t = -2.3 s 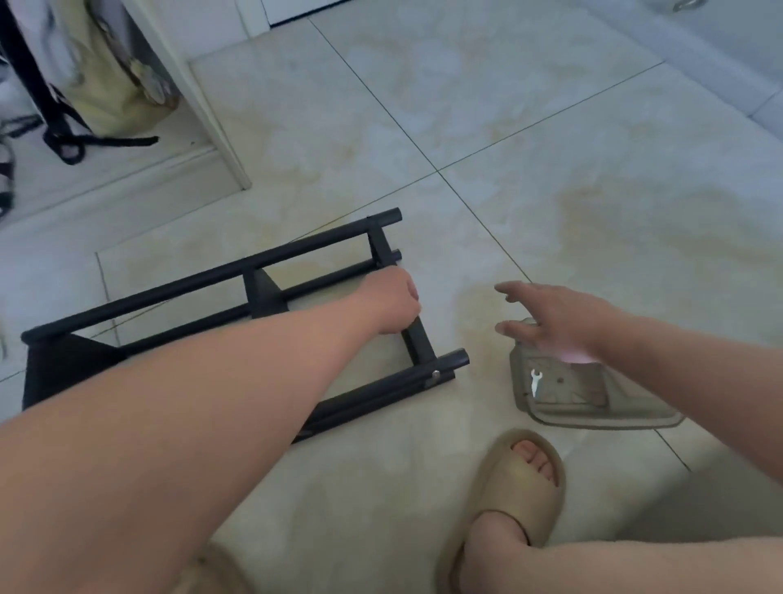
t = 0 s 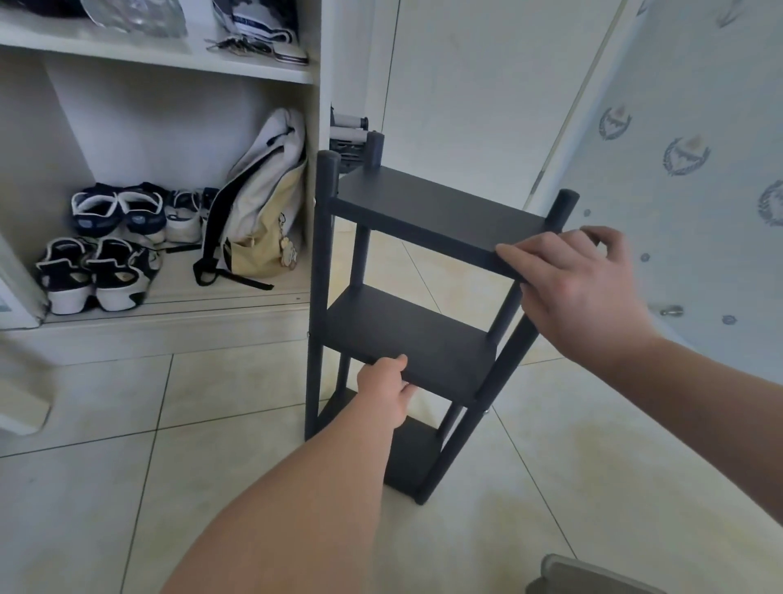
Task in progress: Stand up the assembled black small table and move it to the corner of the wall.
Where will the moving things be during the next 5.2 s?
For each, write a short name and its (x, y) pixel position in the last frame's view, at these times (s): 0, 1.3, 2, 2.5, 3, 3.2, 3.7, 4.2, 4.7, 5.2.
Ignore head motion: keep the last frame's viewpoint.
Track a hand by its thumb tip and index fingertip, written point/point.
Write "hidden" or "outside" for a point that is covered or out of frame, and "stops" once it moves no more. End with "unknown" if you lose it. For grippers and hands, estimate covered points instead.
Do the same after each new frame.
black three-tier small table: (414, 333) (418, 333) (418, 333) (418, 333) (418, 333) (432, 345) (423, 359) (509, 244) (551, 178) (608, 166)
left hand: (408, 364)/(404, 362) (284, 506)/(267, 461) (253, 440)/(205, 355) (374, 38)/(298, 49) (338, 150)/(305, 154) (350, 171)/(311, 187) (376, 177)/(351, 194) (496, 33)/(468, 66) (553, 13)/(537, 32) (622, 32)/(615, 35)
right hand: (555, 274)/(518, 248) (328, 513)/(355, 442) (548, 493)/(520, 327) (775, 160)/(693, 107) (556, 216)/(572, 200) (534, 233)/(561, 228) (544, 223)/(558, 251) (680, 83)/(677, 104) (676, 46)/(683, 63) (718, 66)/(727, 79)

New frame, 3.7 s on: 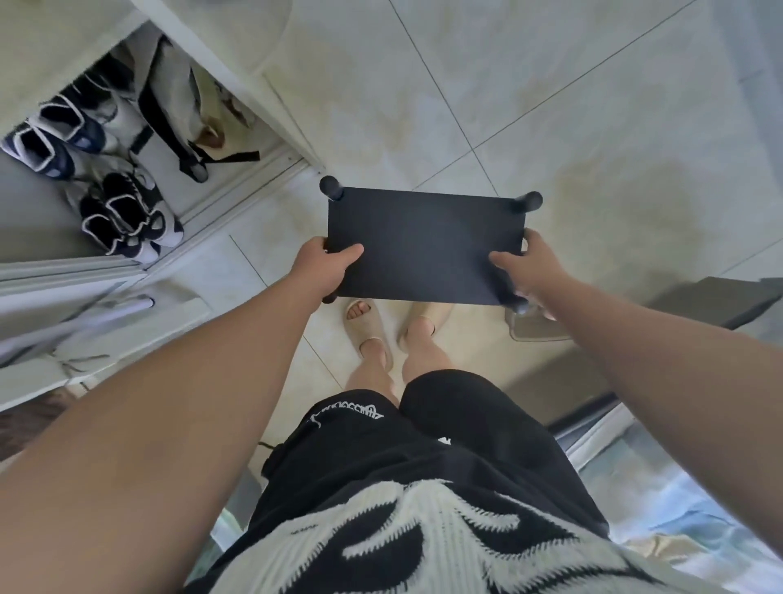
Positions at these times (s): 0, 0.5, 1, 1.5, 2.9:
black three-tier small table: (425, 246) (487, 132) outside outside outside
left hand: (357, 242)/(341, 245) (431, 69)/(403, 84) outside outside outside
right hand: (494, 252)/(512, 232) (659, 100)/(673, 69) outside outside outside

